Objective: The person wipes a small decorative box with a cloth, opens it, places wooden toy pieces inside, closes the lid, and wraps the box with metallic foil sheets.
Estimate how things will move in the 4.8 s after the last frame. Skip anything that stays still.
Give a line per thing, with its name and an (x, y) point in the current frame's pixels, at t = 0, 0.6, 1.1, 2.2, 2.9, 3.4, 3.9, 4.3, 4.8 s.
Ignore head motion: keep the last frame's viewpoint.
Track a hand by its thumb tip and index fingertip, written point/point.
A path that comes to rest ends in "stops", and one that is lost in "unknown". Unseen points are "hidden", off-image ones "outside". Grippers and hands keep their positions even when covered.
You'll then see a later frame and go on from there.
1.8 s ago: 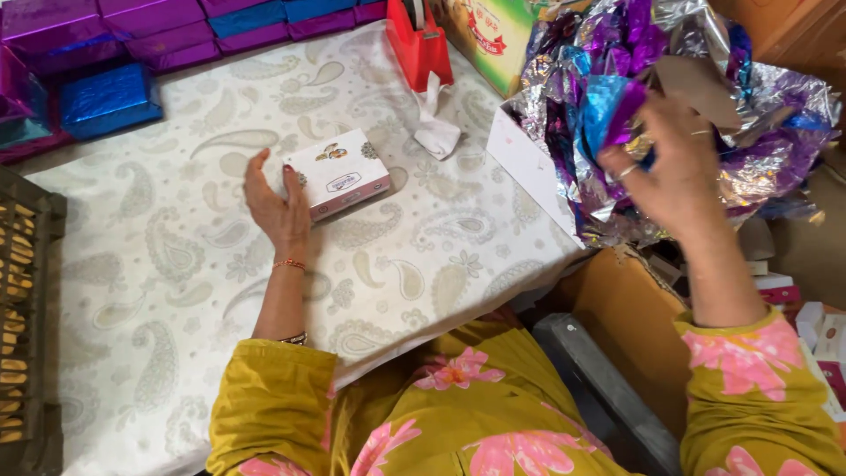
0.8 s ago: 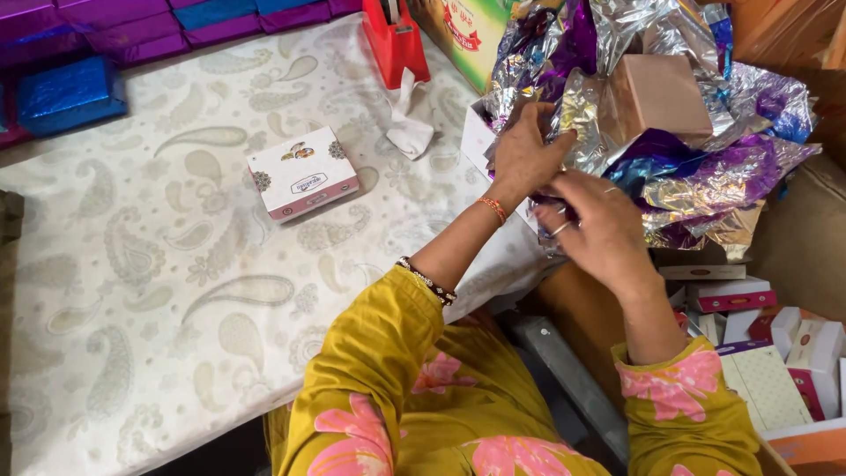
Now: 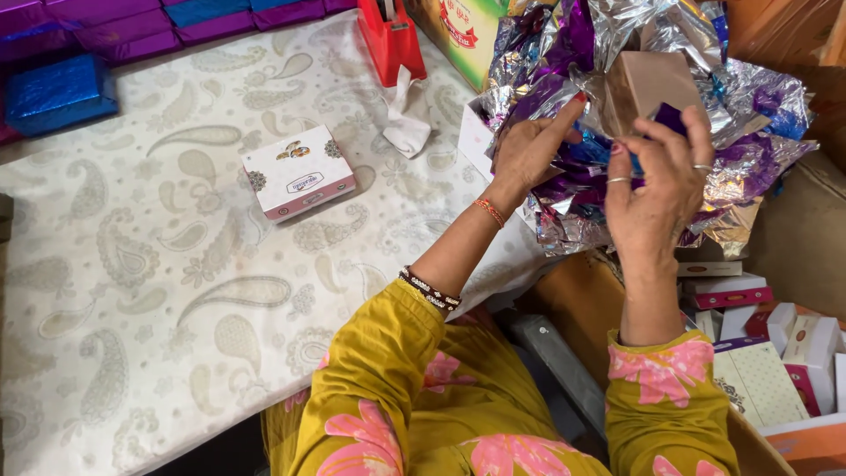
small white and pink decorative box: (299, 173) (299, 173) (299, 173) (299, 173) (299, 173) (299, 173) (291, 188) (323, 162) (353, 141)
purple and silver foil sheet: (595, 99) (596, 99) (601, 106) (467, 160) (274, 172) (183, 136) (176, 143) (177, 160) (143, 151)
left hand: (575, 102)/(575, 140) (576, 129)/(565, 155) (548, 121)/(553, 128) (339, 162)/(337, 175) (120, 185)/(133, 176) (121, 217)/(126, 215) (136, 222)/(147, 233) (130, 225)/(145, 238) (152, 224)/(140, 223)
right hand: (615, 156)/(618, 151) (632, 101)/(665, 68) (636, 107)/(681, 69) (631, 117)/(669, 82) (626, 114)/(657, 89) (473, 102)/(479, 78) (261, 256)/(227, 219) (286, 215)/(269, 176) (281, 191)/(275, 150)

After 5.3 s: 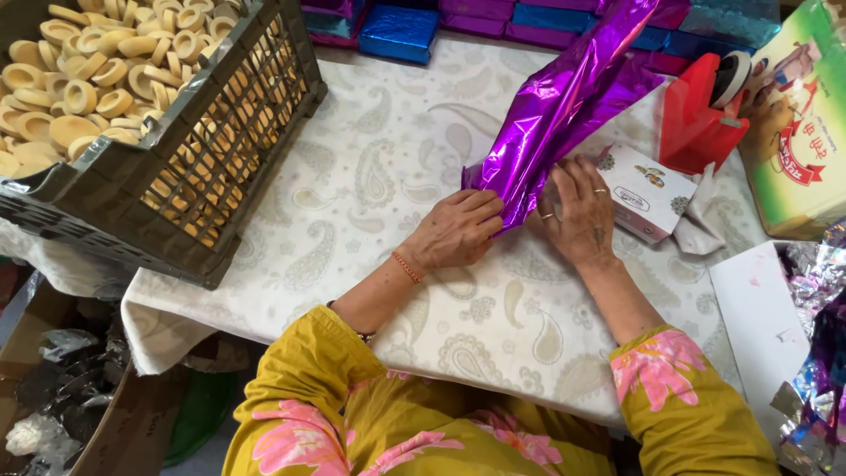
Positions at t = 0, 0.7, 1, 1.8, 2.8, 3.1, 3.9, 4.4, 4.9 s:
purple and silver foil sheet: (555, 119) (526, 199) (515, 205) (523, 215) (544, 201) (512, 210) (517, 255) (516, 253) (499, 230)
left hand: (491, 234)/(496, 224) (425, 161)/(434, 158) (436, 165)/(431, 167) (487, 236)/(489, 213) (492, 223)/(494, 201) (459, 179)/(456, 178) (471, 218)/(492, 180) (489, 222)/(500, 200) (450, 142)/(452, 138)
right hand: (544, 194)/(556, 164) (538, 202)/(556, 172) (539, 208)/(556, 180) (524, 220)/(546, 182) (507, 243)/(509, 209) (506, 246)/(510, 205) (521, 231)/(521, 202) (506, 241)/(511, 208) (510, 227)/(521, 194)

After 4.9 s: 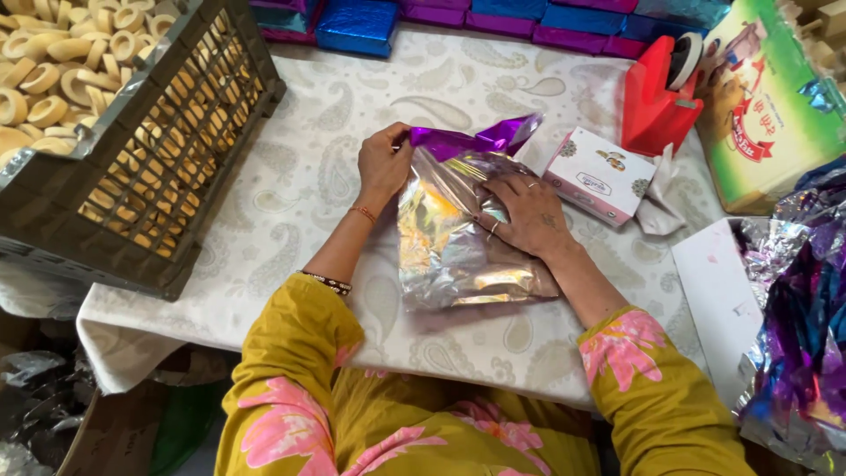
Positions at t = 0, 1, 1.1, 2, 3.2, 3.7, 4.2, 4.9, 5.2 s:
purple and silver foil sheet: (469, 222) (495, 199) (495, 205) (483, 207) (476, 213) (470, 221) (468, 226) (473, 198) (480, 219)
left hand: (414, 136)/(416, 132) (464, 173)/(465, 150) (479, 196)/(474, 176) (475, 212)/(478, 197) (475, 228)/(484, 179) (463, 198)/(459, 178) (462, 205)/(452, 144) (474, 204)/(474, 172) (472, 211)/(473, 177)
right hand: (479, 219)/(488, 185) (509, 198)/(523, 173) (507, 201)/(523, 178) (506, 194)/(535, 150) (486, 215)/(489, 183) (494, 205)/(503, 189) (486, 212)/(495, 169) (492, 204)/(502, 170) (611, 157)/(635, 140)

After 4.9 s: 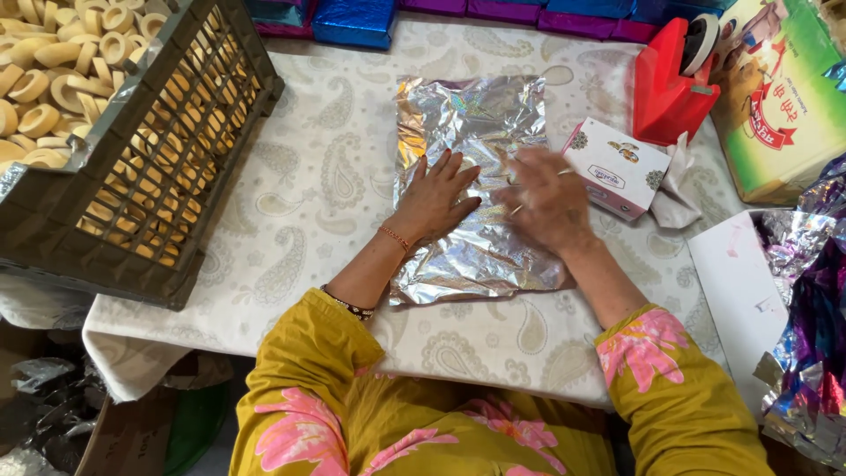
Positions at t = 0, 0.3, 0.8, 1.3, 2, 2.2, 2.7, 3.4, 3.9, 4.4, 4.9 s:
small white and pink decorative box: (616, 168) (616, 168) (597, 173) (590, 175) (582, 174) (582, 175) (579, 155) (554, 138) (515, 167) (494, 186) (491, 188)
purple and silver foil sheet: (476, 196) (484, 217) (481, 217) (480, 217) (480, 218) (481, 220) stops
left hand: (478, 202)/(476, 169) (476, 209)/(475, 174) (474, 208)/(475, 172) (475, 207)/(475, 172) (474, 207)/(472, 174) (474, 208)/(475, 170) (481, 200)/(464, 186) (479, 212)/(469, 167) (461, 193)/(445, 126) (446, 141)/(443, 122) (476, 183)/(479, 169)
right hand: (496, 202)/(505, 166) (617, 148)/(641, 130) (609, 172)/(648, 163) (603, 170)/(635, 162) (598, 173)/(620, 174) (597, 170)/(611, 170) (617, 149)/(608, 130) (570, 151)/(598, 136) (521, 194)/(546, 154) (514, 207)/(513, 182) (491, 229)/(485, 182)

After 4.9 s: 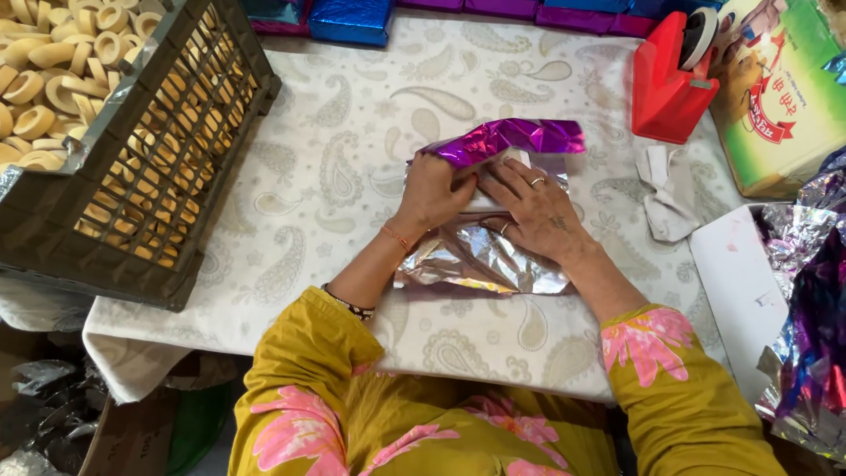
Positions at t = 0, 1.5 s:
left hand: (474, 178)/(477, 163) (446, 146)/(443, 139)

